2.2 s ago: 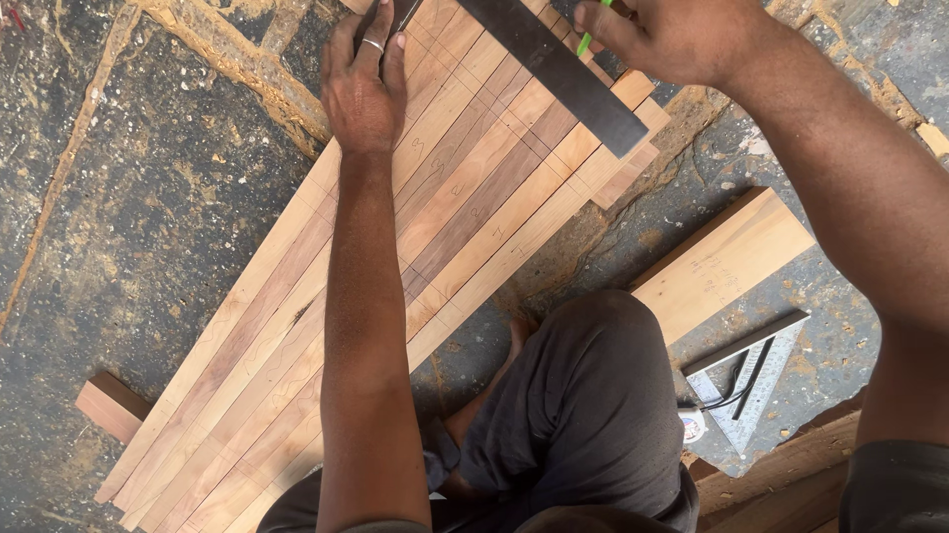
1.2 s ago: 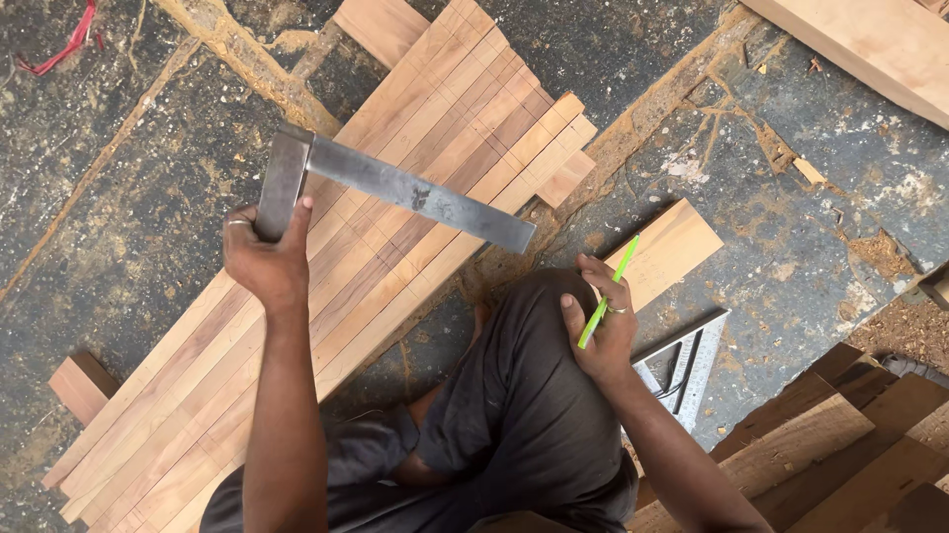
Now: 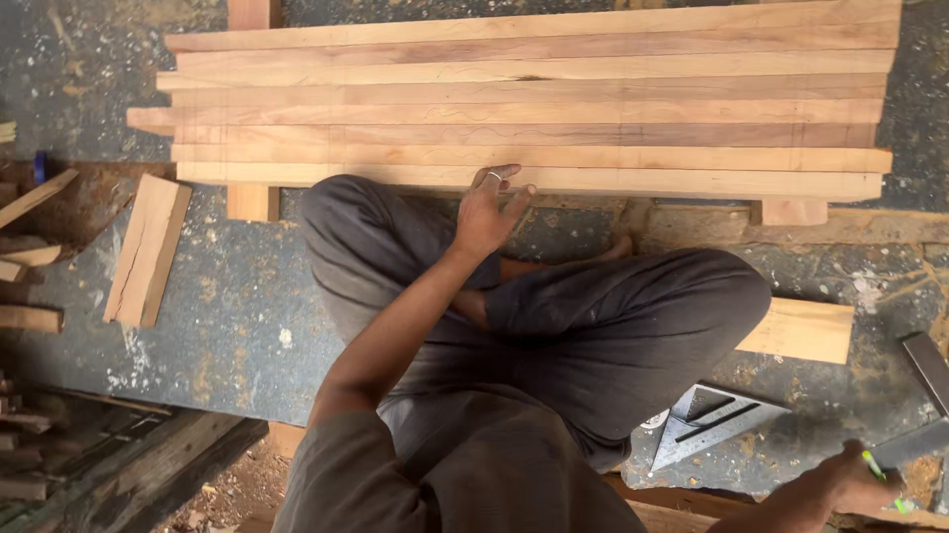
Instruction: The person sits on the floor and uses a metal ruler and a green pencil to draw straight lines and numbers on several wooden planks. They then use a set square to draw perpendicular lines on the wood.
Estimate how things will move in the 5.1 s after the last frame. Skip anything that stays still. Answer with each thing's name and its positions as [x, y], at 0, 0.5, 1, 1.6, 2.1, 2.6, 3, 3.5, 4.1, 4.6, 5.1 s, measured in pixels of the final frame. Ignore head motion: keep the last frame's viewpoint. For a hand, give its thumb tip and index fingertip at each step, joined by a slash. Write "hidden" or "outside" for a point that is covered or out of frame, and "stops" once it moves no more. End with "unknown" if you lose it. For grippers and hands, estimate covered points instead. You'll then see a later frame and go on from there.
metal try square ruler: [922, 437] [764, 381] stops
green pencil: [881, 477] hidden hidden [666, 121] [530, 163] [531, 142] [534, 136] [543, 134] [553, 127] stops
pair of long wooden planks: [526, 38] [526, 38] [526, 38] [526, 38] [526, 38] [526, 38] [526, 38] [526, 38] [526, 38] [526, 38] outside
left hand: [534, 189]/[516, 172] [456, 187]/[461, 200] [444, 185]/[453, 201] [424, 178]/[443, 197] [409, 171]/[428, 184] [413, 159]/[424, 168] [416, 155]/[428, 160] [424, 152]/[439, 150] [429, 142]/[445, 142] [461, 149]/[478, 168] [526, 23]/outside

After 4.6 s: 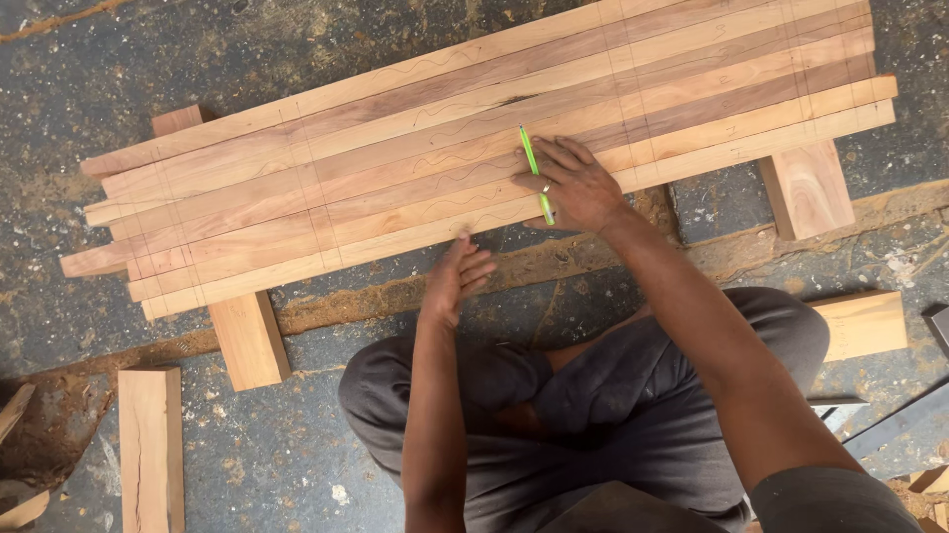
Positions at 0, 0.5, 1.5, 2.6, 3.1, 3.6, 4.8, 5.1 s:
green pencil: [535, 175] [539, 181] [539, 186] [546, 196] [619, 175] [702, 130] [689, 135] [678, 138]
pair of long wooden planks: [489, 65] [487, 71] [465, 74] [439, 81] [441, 141] [501, 161] [526, 143] [526, 143]
left hand: [457, 232]/[469, 243] [485, 99]/[430, 40] [466, 89]/[425, 21] [452, 110]/[424, 39] [446, 175]/[415, 130] [439, 214]/[418, 155] [520, 182]/[488, 114] [518, 184]/[485, 120]
right hand: [529, 233]/[518, 179] [541, 231]/[520, 185] [545, 221]/[519, 190] [563, 239]/[531, 195] [593, 208]/[604, 178] [648, 157]/[676, 127] [681, 118]/[668, 109] [666, 121]/[653, 117]

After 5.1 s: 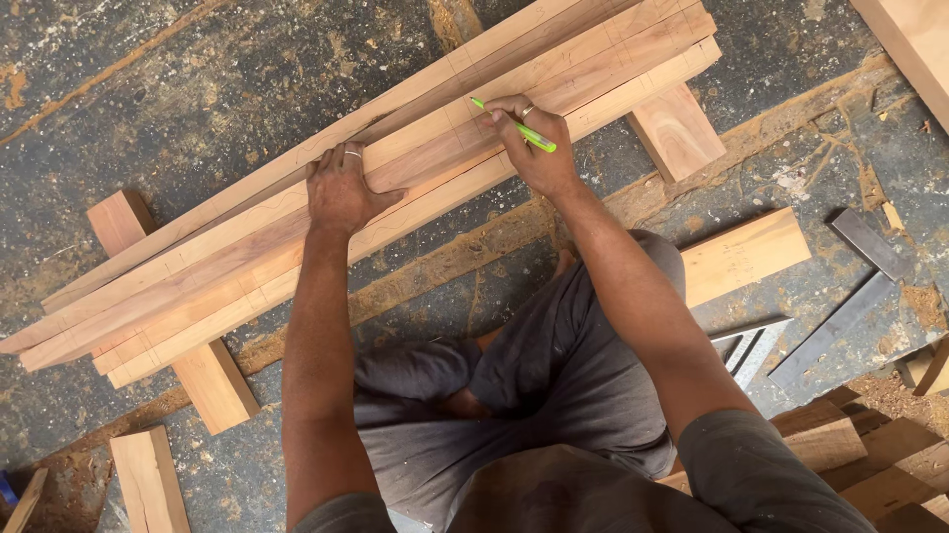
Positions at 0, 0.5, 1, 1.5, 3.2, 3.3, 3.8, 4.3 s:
green pencil: [515, 126] [532, 105] [503, 112] [452, 85] [878, 365] [863, 366] [799, 330] hidden
triangular metal set square: [749, 351] [749, 351] [749, 351] [749, 351] [749, 351] [749, 351] [762, 308] [571, 340]
pair of long wooden planks: [408, 160] [393, 158] [364, 170] [369, 166] [450, 129] stops
left hand: [407, 200]/[359, 148] [381, 201]/[332, 151] [372, 184]/[326, 151] [351, 173]/[313, 152] [420, 275]/[396, 261] [426, 285]/[402, 272] [411, 295]/[393, 280] [401, 317]/[373, 290]
right hand: [495, 113]/[488, 112] [518, 88]/[507, 89] [494, 108]/[482, 102] [436, 136]/[445, 88] [859, 347]/[873, 350] [859, 347]/[873, 350] [765, 313]/[796, 318] [670, 247]/[699, 252]

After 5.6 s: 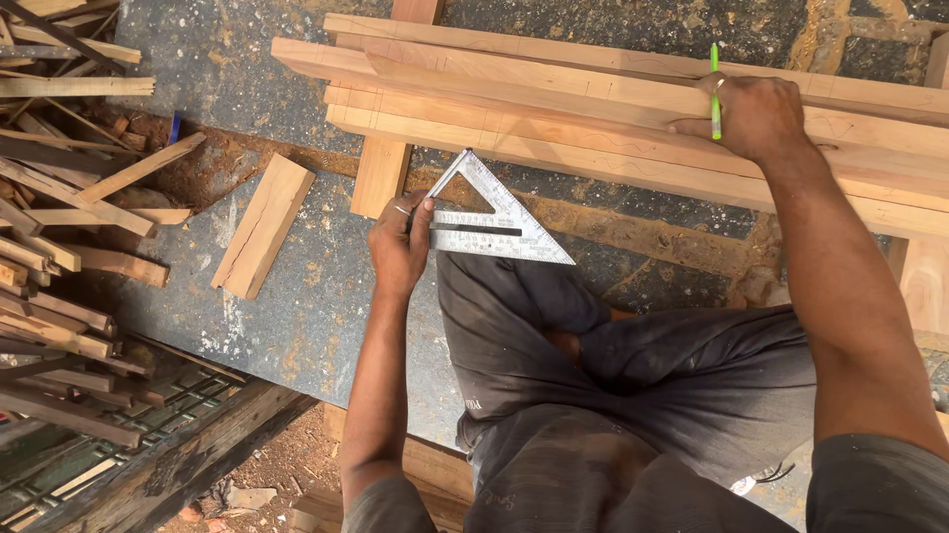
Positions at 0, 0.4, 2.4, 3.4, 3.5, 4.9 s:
green pencil: [715, 92] [811, 98] hidden [753, 111] [749, 115] [744, 86]
triangular metal set square: [486, 219] [585, 110] [643, 132] [652, 135] [652, 134] [672, 136]
pair of long wooden planks: [667, 111] [699, 117] [753, 98] [764, 103] stops
left hand: [428, 201]/[423, 195] [551, 58]/[546, 57] [627, 70]/[615, 66] [630, 71]/[617, 66] [630, 71]/[617, 66] [649, 72]/[637, 67]
right hand: [674, 137]/[709, 90] [764, 148]/[799, 108] unknown

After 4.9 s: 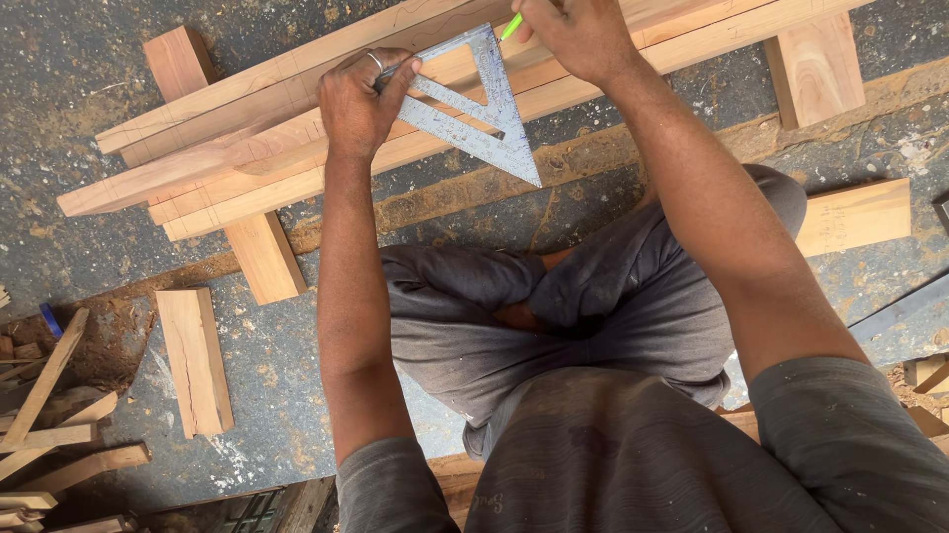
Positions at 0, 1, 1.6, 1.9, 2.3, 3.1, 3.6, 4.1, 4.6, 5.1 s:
green pencil: [513, 25] hidden outside outside [533, 6] outside [431, 66] [438, 24] outside outside
triangular metal set square: [479, 107] [478, 105] [299, 174] [309, 167] [273, 97] [393, 78] [324, 94] [369, 131] [415, 122] [412, 113]
pair of long wooden planks: [519, 62] [519, 62] [426, 98] [416, 99] [431, 89] [440, 79] [391, 153] [449, 94] [476, 58] [468, 42]
left hand: [417, 61]/[406, 59] [417, 61]/[406, 57] [244, 146]/[236, 143] [246, 140]/[238, 136] [203, 119]/[189, 110] [427, 88]/[440, 102] [397, 94]/[389, 91] [363, 207]/[314, 197] [445, 67]/[404, 23] [443, 44]/[413, 12]

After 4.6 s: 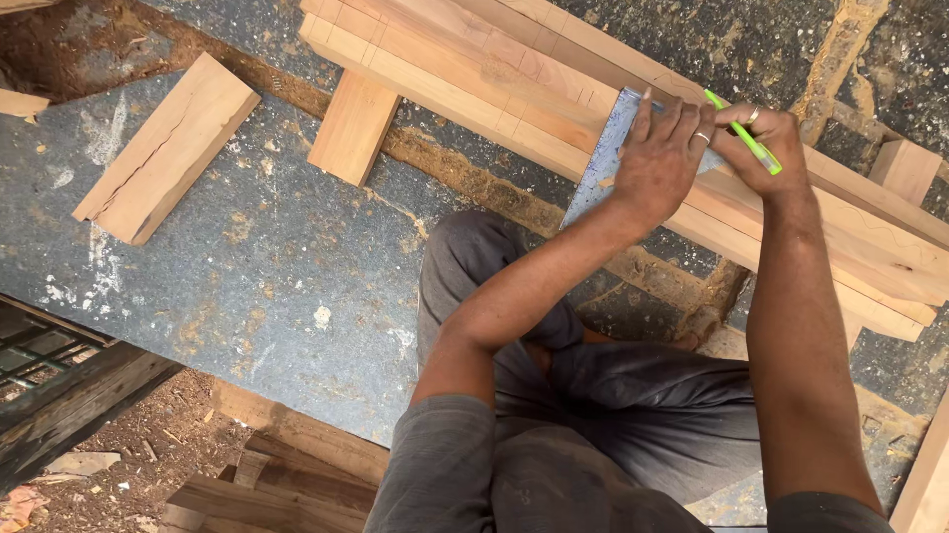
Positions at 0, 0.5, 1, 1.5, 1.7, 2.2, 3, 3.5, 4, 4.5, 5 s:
green pencil: [743, 132] [749, 125] [759, 122] [825, 51] [719, 20] [621, 42] [751, 107] [748, 105] [759, 97] [645, 36] [614, 44]
triangular metal set square: [620, 155] [609, 145] [616, 141] [620, 140] [626, 136] [622, 141] [615, 136] [616, 133] [618, 131] [615, 134] [613, 137]
pair of long wooden planks: [712, 170] [711, 155] [720, 156] [738, 152] [738, 152] [738, 152] [724, 147] stops
left hand: [686, 152]/[703, 104] [691, 138]/[701, 103] [695, 137]/[703, 107] [700, 130]/[713, 95] [702, 127]/[709, 100] [704, 128]/[711, 95] [690, 133]/[699, 97] [694, 126]/[699, 95] [696, 121]/[700, 94] stops
right hand: [707, 129]/[708, 123] [723, 121]/[723, 122] [730, 121]/[729, 125] [788, 43]/[765, 39] [698, 30]/[678, 48] [609, 36]/[618, 48] [733, 90]/[735, 95] [714, 99]/[728, 92] [733, 91]/[738, 81] [626, 46]/[624, 53] [605, 50]/[623, 47]

